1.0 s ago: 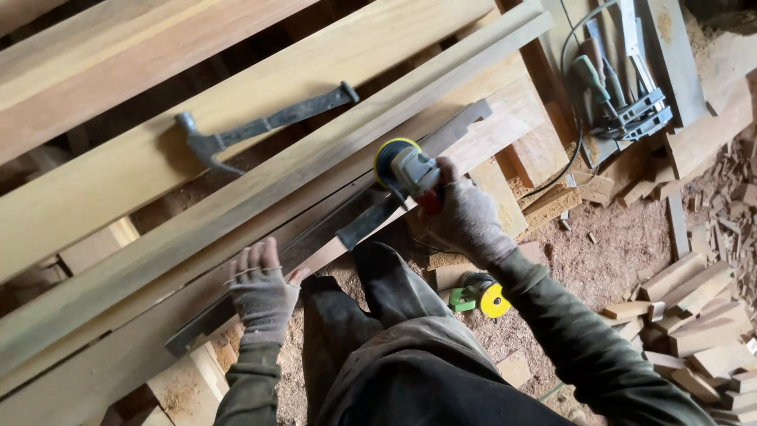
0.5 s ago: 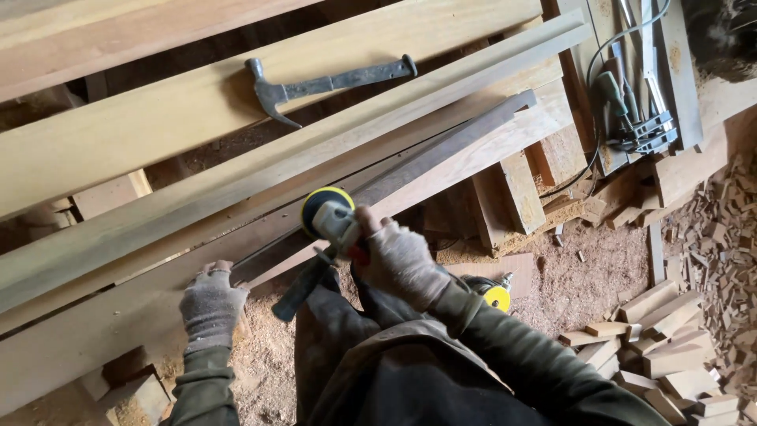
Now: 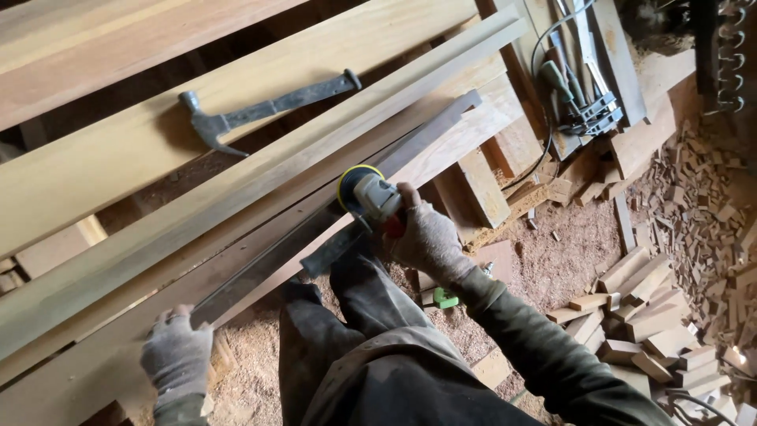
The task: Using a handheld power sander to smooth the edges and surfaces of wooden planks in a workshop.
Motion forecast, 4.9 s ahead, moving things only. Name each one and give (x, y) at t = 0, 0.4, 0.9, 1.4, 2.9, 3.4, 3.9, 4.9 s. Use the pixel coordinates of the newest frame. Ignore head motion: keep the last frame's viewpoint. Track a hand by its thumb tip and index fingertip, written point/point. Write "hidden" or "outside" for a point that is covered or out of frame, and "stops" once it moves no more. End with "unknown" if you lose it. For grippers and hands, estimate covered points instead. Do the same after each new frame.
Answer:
red and grey power sander with side handle: (384, 208) (455, 137) (444, 144) (292, 263) (407, 188) (490, 114) (613, 205) (637, 408)
left hand: (203, 318)/(189, 311) (198, 327)/(177, 316) (207, 322)/(171, 307) (223, 306)/(189, 304) (185, 324)/(182, 317) unknown
right hand: (393, 230)/(399, 187) (456, 164)/(472, 124) (441, 180)/(459, 132) (301, 293)/(297, 238) (405, 213)/(422, 166) (477, 139)/(502, 101) (580, 213)/(604, 199) outside/(530, 411)

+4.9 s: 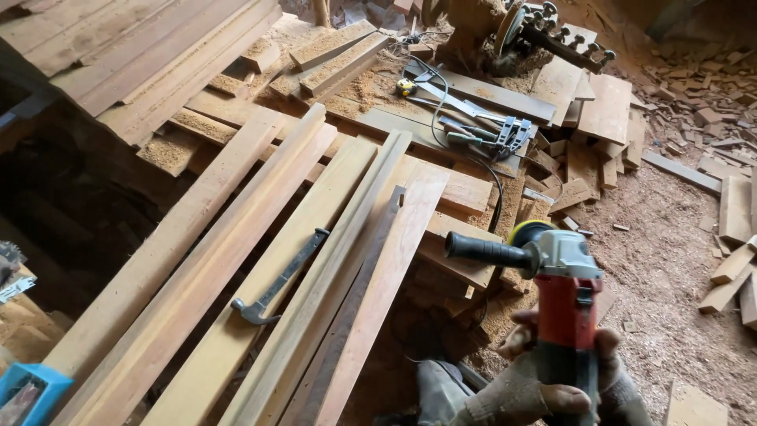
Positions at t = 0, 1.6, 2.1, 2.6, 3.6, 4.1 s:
red and grey power sander with side handle: (565, 296) (407, 111) (385, 107) stops
right hand: (534, 372)/(507, 354) (413, 126)/(413, 111) (391, 119)/(394, 105) (402, 122)/(411, 103) (410, 292)/(409, 269) (378, 341)/(365, 318)

